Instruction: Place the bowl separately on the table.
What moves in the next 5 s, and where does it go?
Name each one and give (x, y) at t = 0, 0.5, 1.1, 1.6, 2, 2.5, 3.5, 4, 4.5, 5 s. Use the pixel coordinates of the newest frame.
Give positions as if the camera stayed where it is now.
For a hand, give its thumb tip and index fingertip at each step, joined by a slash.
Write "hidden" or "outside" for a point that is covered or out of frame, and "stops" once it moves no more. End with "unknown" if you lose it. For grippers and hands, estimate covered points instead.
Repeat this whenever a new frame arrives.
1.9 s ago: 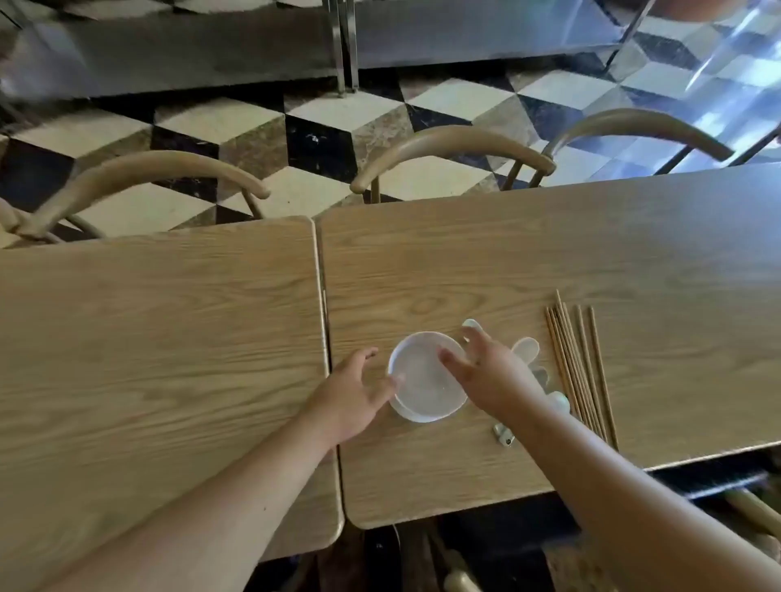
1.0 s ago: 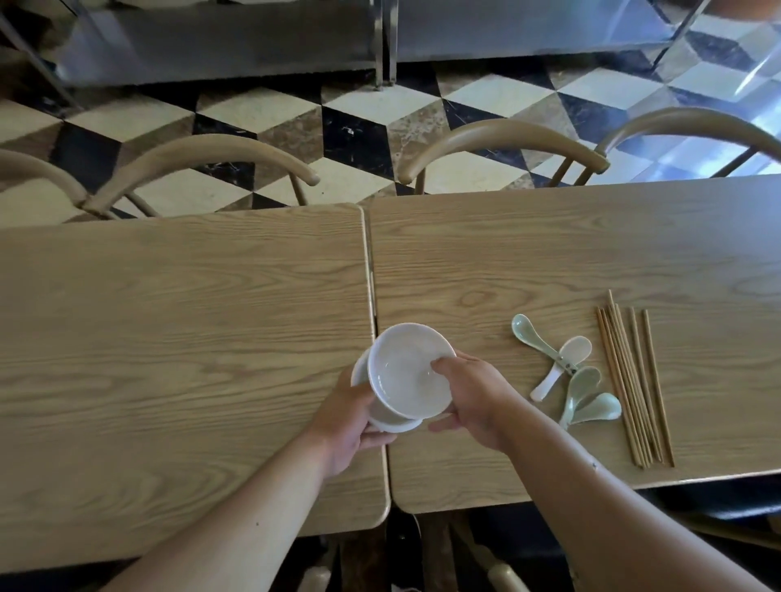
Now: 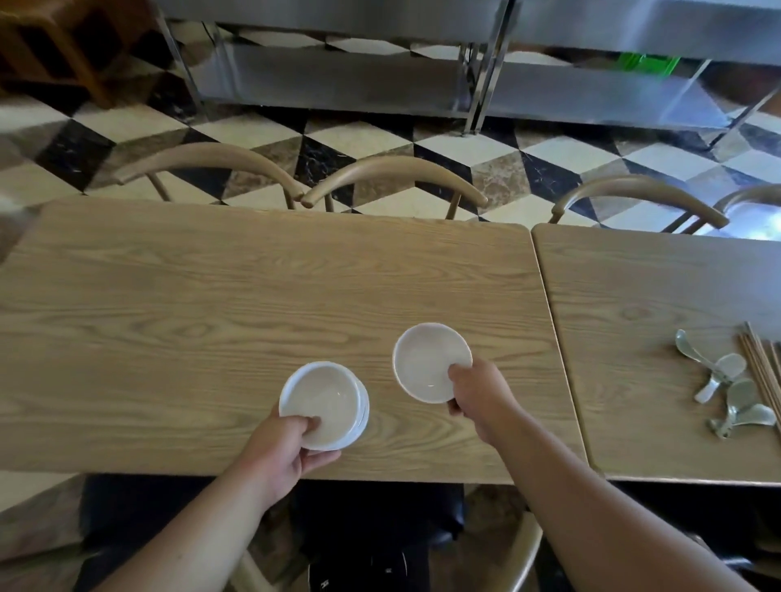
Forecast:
white bowl: (432, 363) (417, 382) stops
white bowl: (321, 403) (313, 390) (87, 363) outside (16, 325) (101, 378) stops
left hand: (317, 425)/(312, 405) (313, 412)/(311, 397) (71, 384)/(95, 350) outside outside outside outside outside outside outside
right hand: (457, 378)/(446, 367) (444, 406)/(433, 388) (112, 345)/(129, 337) (19, 336)/(29, 347) (44, 320)/(51, 327) (124, 387)/(141, 368) outside outside outside outside

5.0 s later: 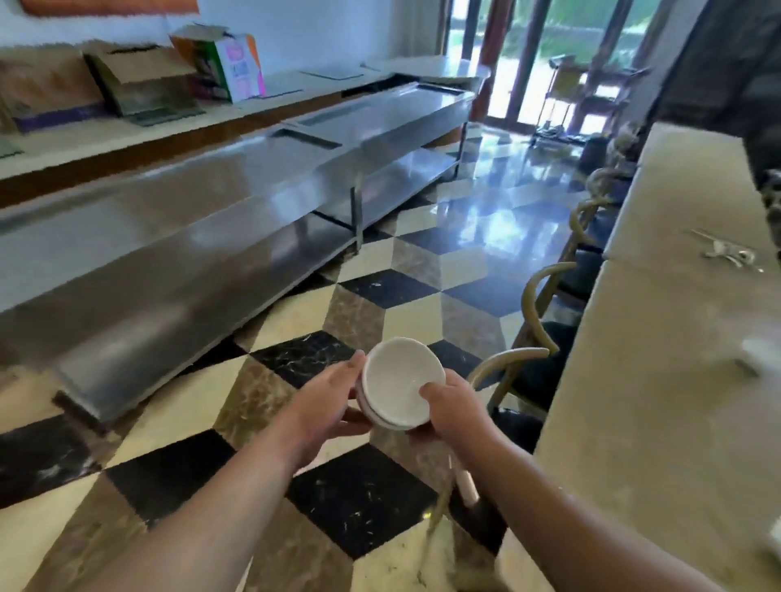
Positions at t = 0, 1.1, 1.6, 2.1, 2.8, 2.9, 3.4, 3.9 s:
white bowl: (403, 382) (550, 283) (588, 335) (606, 448) (611, 458) stops
white bowl: hidden hidden (564, 323) (619, 375) (644, 346) (642, 326) (631, 306) (632, 309)
left hand: (362, 349)/(377, 365) (525, 269)/(532, 273) (558, 316)/(570, 320) (605, 358)/(618, 365) (630, 329)/(642, 342) (632, 310)/(644, 322) (631, 293)/(634, 301) (633, 294)/(639, 301)
right hand: (424, 387)/(422, 373) (561, 286)/(561, 281) (593, 337)/(597, 340) (595, 457)/(606, 464) (657, 355)/(654, 364) (648, 334)/(644, 339) (625, 315)/(629, 315) (630, 314)/(634, 336)

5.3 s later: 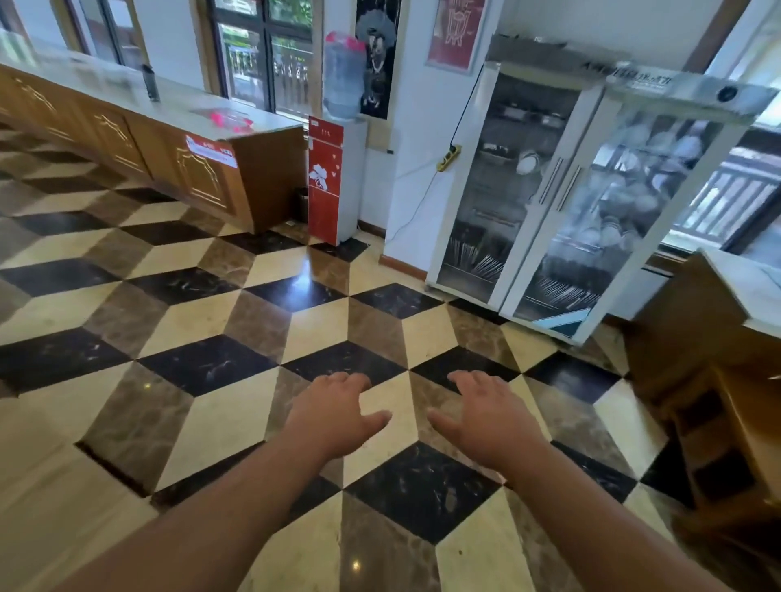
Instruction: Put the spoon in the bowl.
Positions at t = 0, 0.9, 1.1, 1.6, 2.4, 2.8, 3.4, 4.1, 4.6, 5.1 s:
left hand: (395, 409)/(369, 375) (264, 254)/(243, 251) (220, 245)/(199, 244) (72, 219)/(41, 219) outside outside outside unknown
right hand: (425, 406)/(448, 371) (292, 243)/(302, 241) (253, 236)/(260, 232) (125, 200)/(131, 194) outside outside outside unknown

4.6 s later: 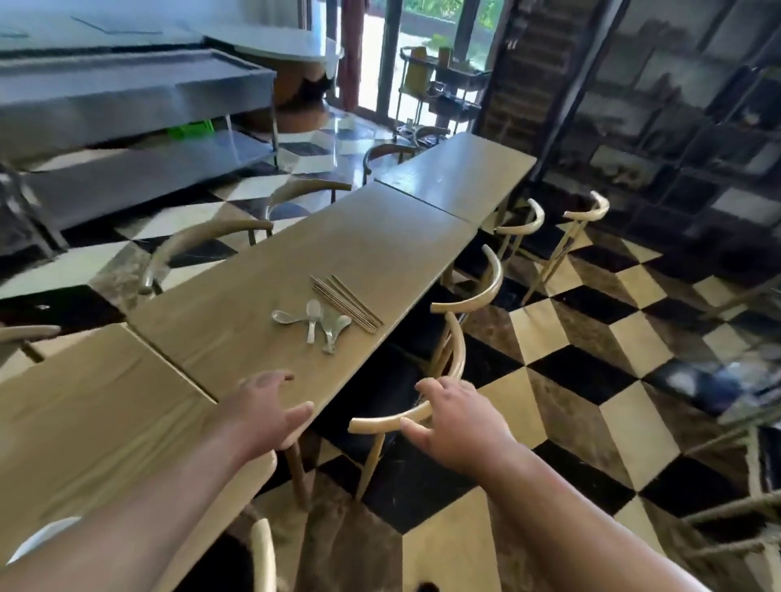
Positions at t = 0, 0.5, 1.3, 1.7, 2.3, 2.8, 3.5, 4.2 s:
white ceramic spoon: (312, 319) (312, 319) (314, 308) (301, 323) (272, 331) (270, 340) (274, 326) (275, 361)
pale green ceramic spoon: (288, 317) (288, 317) (284, 318) (292, 318) (265, 334) (269, 335) (268, 318) (264, 355)
pale green ceramic spoon: (328, 330) (328, 330) (324, 325) (325, 322) (313, 315) (321, 305) (317, 305) (284, 332)
pale green ceramic spoon: (339, 327) (339, 327) (336, 316) (331, 314) (325, 308) (327, 302) (325, 301) (281, 339)
left hand: (313, 400)/(291, 373) (337, 316)/(313, 309) (316, 315)/(310, 316) (292, 331)/(290, 327) (272, 333)/(277, 344) (263, 324)/(278, 347) (275, 321)/(285, 333) (280, 357)/(292, 357)
right hand: (401, 418)/(417, 381) (380, 312)/(384, 300) (320, 324)/(337, 323) (329, 324)/(336, 320) (316, 320)/(325, 321) (317, 304)/(323, 310) (327, 314)/(333, 311) (303, 347)/(308, 357)

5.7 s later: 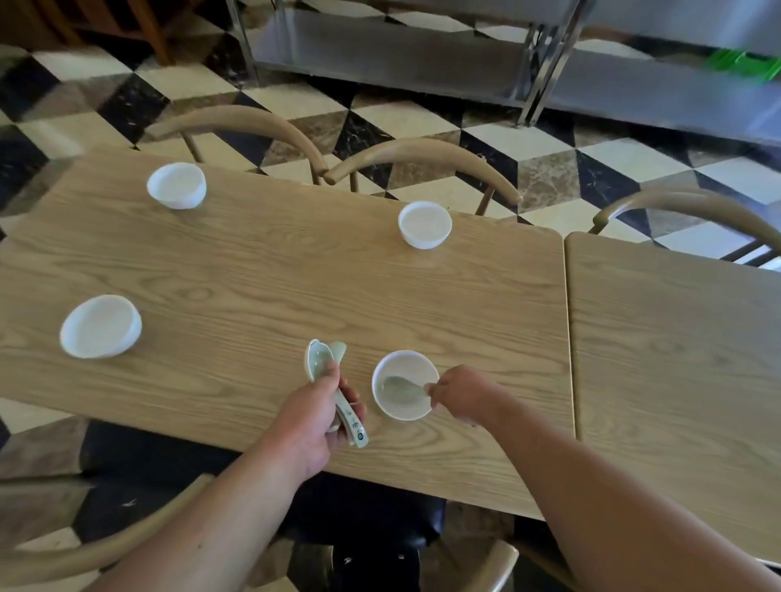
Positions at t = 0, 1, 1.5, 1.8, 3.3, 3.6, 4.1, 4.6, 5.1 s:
white ceramic spoon: (327, 378) (16, 362) outside outside outside outside outside outside outside
pale green ceramic spoon: (336, 354) (108, 320) outside outside outside outside outside outside outside
pale green ceramic spoon: (336, 391) (49, 330) (86, 304) (119, 335) stops
pale green ceramic spoon: (406, 391) (421, 383) stops
left hand: (337, 363)/(346, 390) (40, 300)/(76, 336) outside/(10, 337) outside outside outside outside outside outside
right hand: (430, 387)/(436, 407) (28, 351)/(29, 371) (98, 316)/(92, 329) (132, 330)/(145, 342) outside outside outside outside outside

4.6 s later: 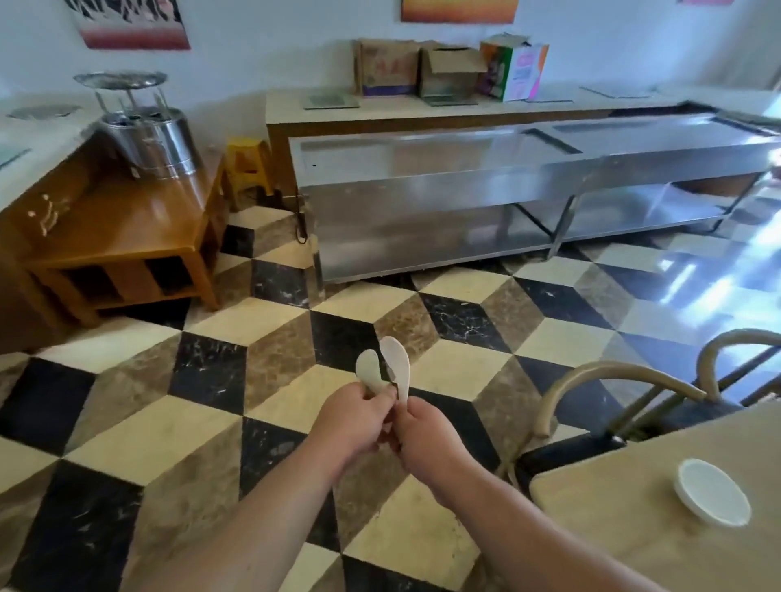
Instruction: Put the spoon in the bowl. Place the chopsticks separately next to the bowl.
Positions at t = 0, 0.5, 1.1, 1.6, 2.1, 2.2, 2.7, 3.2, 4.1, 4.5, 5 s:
white ceramic spoon: (397, 366) (475, 300) (622, 256) (673, 277) (747, 432) (743, 475) (701, 494) stops
pale green ceramic spoon: (371, 375) (487, 283) (616, 237) (666, 257) (743, 380) (754, 397) outside outside outside outside hidden
left hand: (393, 382)/(394, 400) (469, 307)/(476, 323) (614, 249)/(610, 260) (660, 274)/(655, 279) (719, 399)/(711, 403) (728, 415)/(720, 418) (771, 462)/(757, 462) outside outside outside (593, 319)/(619, 373)
right hand: (394, 399)/(377, 414) (475, 310)/(460, 319) (608, 257)/(588, 261) (641, 273)/(641, 266) (716, 427)/(706, 423) (720, 475)/(706, 465) (695, 500)/(678, 498) outside outside outside (597, 328)/(567, 367)

